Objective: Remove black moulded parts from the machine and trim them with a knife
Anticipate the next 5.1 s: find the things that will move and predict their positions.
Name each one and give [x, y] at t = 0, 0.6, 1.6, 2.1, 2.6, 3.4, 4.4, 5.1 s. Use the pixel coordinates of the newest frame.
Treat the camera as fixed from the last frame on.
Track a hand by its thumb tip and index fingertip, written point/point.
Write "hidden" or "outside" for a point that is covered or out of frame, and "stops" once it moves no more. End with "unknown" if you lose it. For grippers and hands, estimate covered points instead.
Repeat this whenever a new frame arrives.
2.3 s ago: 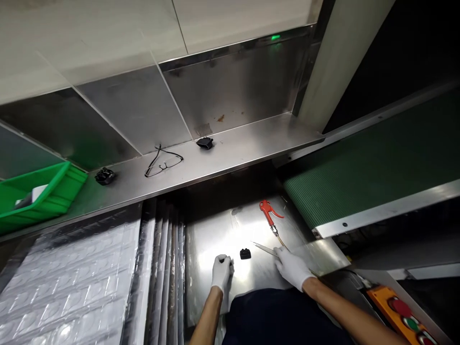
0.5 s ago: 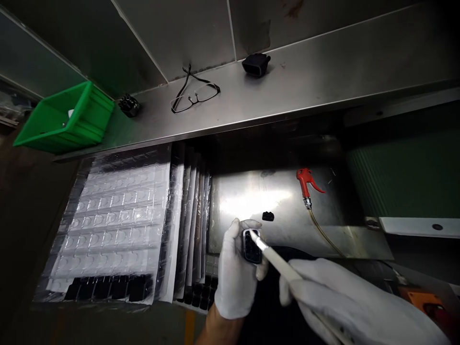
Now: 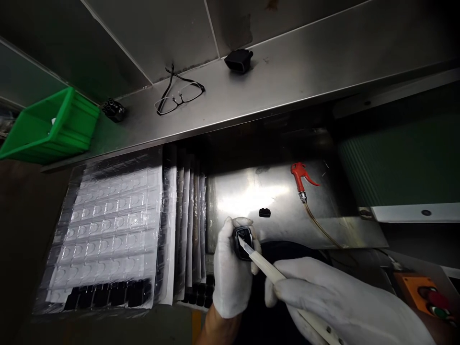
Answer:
black moulded part: [264, 213] [264, 213] [264, 213] [264, 213] [264, 213] [264, 213] hidden [263, 240]
black moulded part: [244, 243] [248, 245] [230, 244] [227, 243] [229, 241] [237, 218] stops
white trimming knife: [286, 286] [299, 293] [261, 287] [253, 281] [276, 277] [306, 272] [326, 271] [311, 253]
left hand: [232, 221]/[246, 226] [235, 223]/[252, 228] [212, 225]/[236, 236] [208, 226]/[231, 234] [206, 223]/[230, 231] [243, 216]/[239, 214] unknown
right hand: [274, 285]/[268, 307] [279, 285]/[277, 311] [240, 279]/[256, 316] [236, 275]/[259, 311] unknown

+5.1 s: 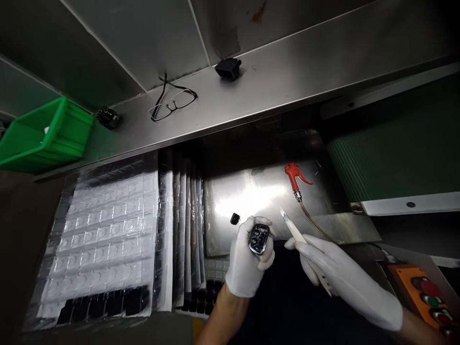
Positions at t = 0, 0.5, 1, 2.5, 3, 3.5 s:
black moulded part: [259, 239] [263, 256] [266, 282] [263, 253] hidden [171, 309]
white trimming knife: [305, 249] [299, 244] [276, 211] [276, 205] stops
left hand: [253, 218]/[269, 224] [253, 228]/[270, 230] [253, 244]/[258, 233] [228, 230]/[245, 215] [206, 246]/[241, 225] [240, 261]/[233, 228]
right hand: [294, 238]/[289, 248] [285, 229]/[286, 245] [273, 210]/[278, 210] [274, 217]/[269, 216] [291, 182]/[297, 181] unknown

